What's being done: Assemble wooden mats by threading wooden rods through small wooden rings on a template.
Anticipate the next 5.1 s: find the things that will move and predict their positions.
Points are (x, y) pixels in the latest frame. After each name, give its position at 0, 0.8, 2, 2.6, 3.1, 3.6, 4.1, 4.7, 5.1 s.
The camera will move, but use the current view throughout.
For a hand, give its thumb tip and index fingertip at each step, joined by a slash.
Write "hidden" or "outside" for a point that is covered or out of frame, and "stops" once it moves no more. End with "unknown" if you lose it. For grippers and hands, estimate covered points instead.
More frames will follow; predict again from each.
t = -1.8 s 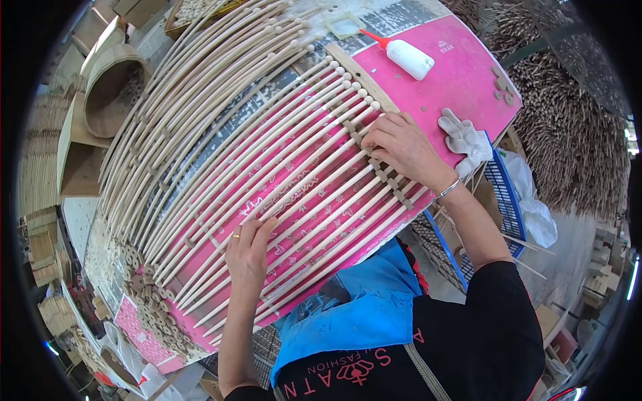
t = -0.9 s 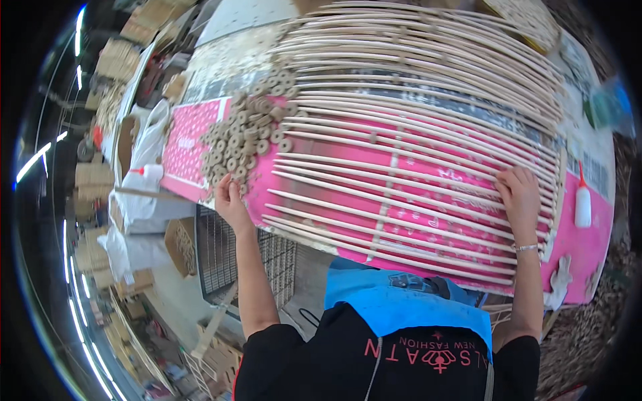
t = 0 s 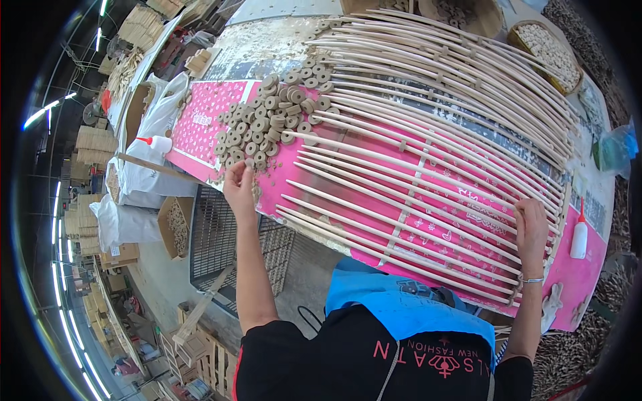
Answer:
wooden rod with ball tip: (423, 176) (422, 180) (421, 182) (432, 181) (431, 183) (438, 170) (425, 180) stops
small wooden ring: (247, 164) (274, 138) (274, 139) (286, 136) (281, 136) (254, 134) (270, 131) (273, 133) (277, 133)
left hand: (254, 166)/(248, 161) (268, 143)/(274, 132) (277, 141)/(272, 131) (286, 139)/(282, 128) (282, 142)/(278, 128) (253, 134)/(252, 124) (270, 134)/(265, 123) (278, 139)/(273, 124) (276, 140)/(273, 126)
right hand: (520, 212)/(522, 208) (510, 212)/(512, 208) (509, 216)/(511, 212) (503, 212)/(503, 202) (494, 214)/(496, 204) (504, 217)/(507, 207) (493, 216)/(495, 206) stops

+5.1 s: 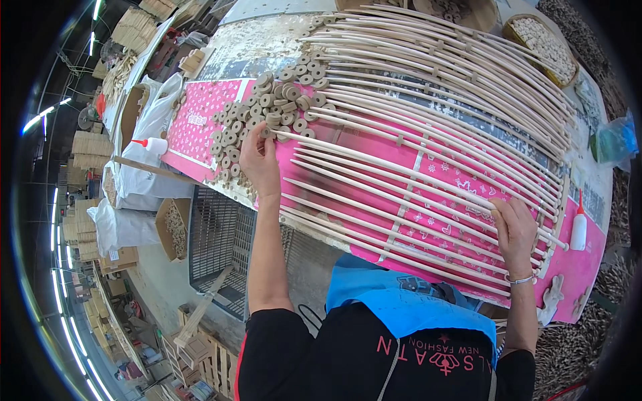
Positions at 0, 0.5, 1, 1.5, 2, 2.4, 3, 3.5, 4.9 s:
wooden rod with ball tip: (423, 177) (424, 179) (428, 174) (423, 177) (424, 178) (432, 179) (438, 179) (431, 175) (444, 177)
small wooden ring: (269, 132) (269, 132) (268, 129) (252, 133) (261, 133) (272, 127) (279, 126) (283, 113) (294, 122)
left hand: (268, 139)/(264, 125) (269, 139)/(265, 123) (271, 135)/(268, 121) (255, 136)/(249, 123) (267, 138)/(260, 123) (276, 134)/(269, 117) (284, 132)/(283, 115) (277, 120)/(275, 104) (293, 129)/(291, 114)
right hand: (494, 211)/(495, 200) (494, 211)/(496, 201) (499, 207)/(500, 194) (498, 209)/(498, 198) (496, 210)/(497, 199) (502, 214)/(503, 204) (494, 209)/(497, 200) (499, 217)/(503, 206) (507, 212)/(507, 204)

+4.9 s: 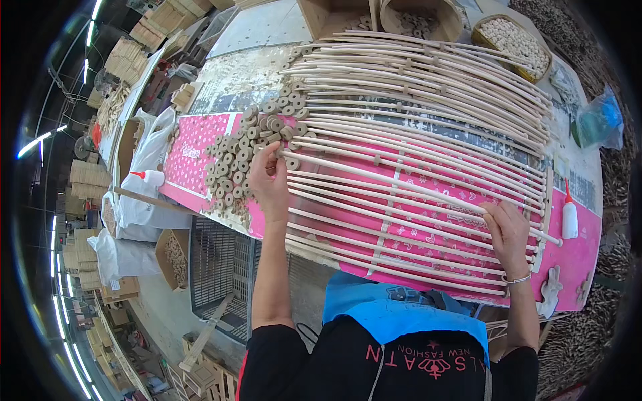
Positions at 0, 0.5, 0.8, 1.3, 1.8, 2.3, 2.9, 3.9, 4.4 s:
wooden rod with ball tip: (423, 189) (420, 167) (423, 174) (426, 181) (425, 184) (420, 184) (424, 179) (413, 175) (407, 191)
small wooden ring: (280, 151) (235, 138) (253, 111) hidden hidden hidden hidden hidden hidden
handful of small wooden rings: hidden hidden hidden hidden (429, 43) (420, 42) (417, 35) (255, 188) (270, 187)
left hand: (280, 158)/(276, 144) (239, 141)/(233, 133) (255, 113)/(250, 106) (354, 38)/(356, 32) (425, 52)/(427, 36) (417, 47)/(426, 40) (420, 44)/(423, 38) (267, 189)/(262, 174) (255, 181)/(254, 173)

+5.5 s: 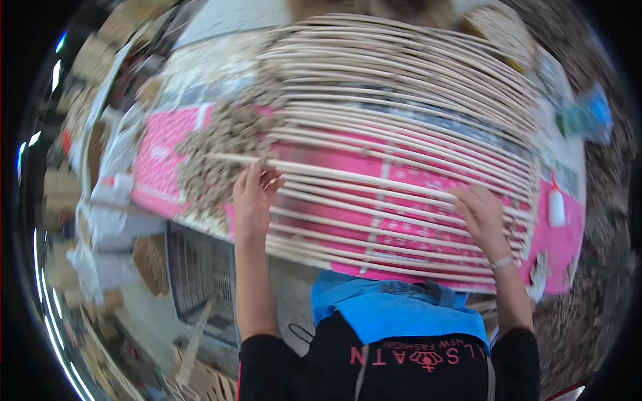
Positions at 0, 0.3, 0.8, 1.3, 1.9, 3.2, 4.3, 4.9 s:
wooden rod with ball tip: (369, 180) (377, 172) (393, 195) (399, 198) (391, 191) (391, 191) (401, 177) (387, 185)
small wooden ring: (265, 163) (408, 174) (418, 197) (431, 209) (487, 200) (497, 216) (503, 201) hidden
left hand: (250, 165)/(266, 160) (393, 189)/(398, 175) (390, 206)/(408, 191) (397, 215)/(413, 201) (357, 216)/(371, 202) (379, 194)/(396, 185) (412, 182)/(427, 173) (416, 193)/(428, 182)
right hand: (453, 201)/(452, 192) (416, 188)/(419, 178) (445, 227)/(450, 221) (433, 214)/(428, 194) (490, 204)/(482, 187) (501, 213)/(488, 217) (510, 223)/(511, 212) (465, 184)/(466, 178)

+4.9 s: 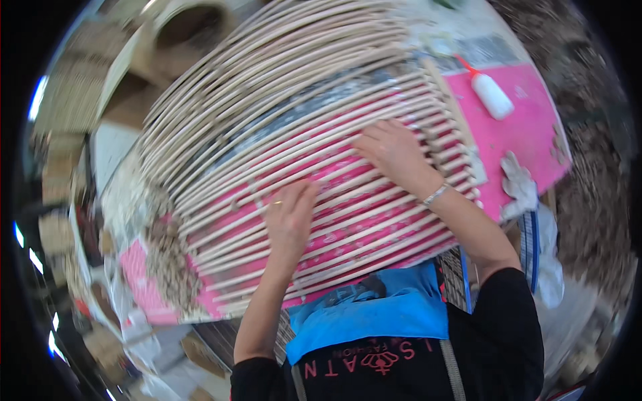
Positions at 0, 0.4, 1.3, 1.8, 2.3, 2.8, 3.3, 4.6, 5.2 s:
wooden rod with ball tip: (301, 170) (296, 177) (291, 185) (293, 186) (296, 181) (310, 187) (329, 194) (310, 208) (315, 213)
small wooden ring: (235, 206) (240, 209) (223, 232) (226, 229) (226, 222) (309, 189) (311, 209) (369, 170) (390, 177)
left hand: (314, 200)/(318, 183) (236, 256)/(231, 248) (179, 271)/(179, 263) (180, 268)/(178, 262) (218, 240)/(202, 223) (306, 209)/(300, 179) (297, 229)/(294, 198) (271, 258)/(276, 242) (276, 253)/(283, 233)
right hand: (365, 153)/(363, 146) (373, 146)/(372, 141) (369, 151)/(360, 144) (365, 158)/(357, 151) (368, 156)/(360, 148) (322, 199)/(316, 187) (319, 225)/(310, 199) (375, 171)/(367, 169) (397, 183)/(385, 174)

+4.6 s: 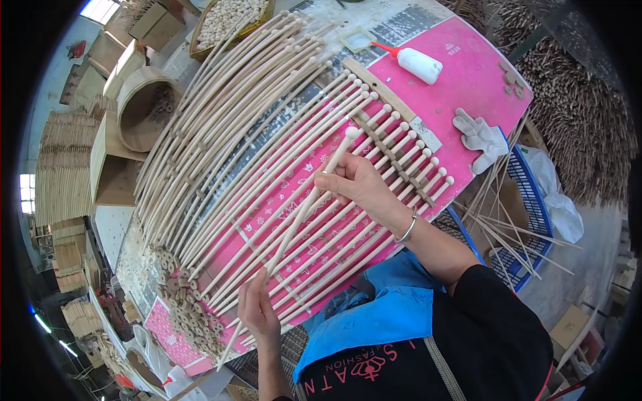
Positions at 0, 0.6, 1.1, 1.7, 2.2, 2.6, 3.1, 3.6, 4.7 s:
wooden rod with ball tip: (290, 233) (295, 235) (306, 242) (298, 241) (305, 245) (317, 228) (318, 216) (322, 219) (290, 231)
small wooden ring: (323, 180) (345, 178) (348, 191) (348, 188) (379, 187) (390, 173) (384, 160) (390, 162) hidden
left hand: (262, 285)/(262, 270) (264, 279)/(263, 259) (286, 281)/(291, 266) (277, 273)/(278, 255) (292, 264)/(295, 246) (307, 243)/(310, 225) (314, 225)/(319, 206) (319, 225)/(322, 205) (226, 319)/(213, 319)
right hand: (317, 180)/(313, 180) (339, 182)/(330, 178) (351, 199)/(330, 179) (353, 193)/(335, 178) (369, 188)/(363, 197) (394, 178)/(390, 181) (432, 162)/(423, 162) (431, 161)/(422, 159) (313, 148)/(306, 144)

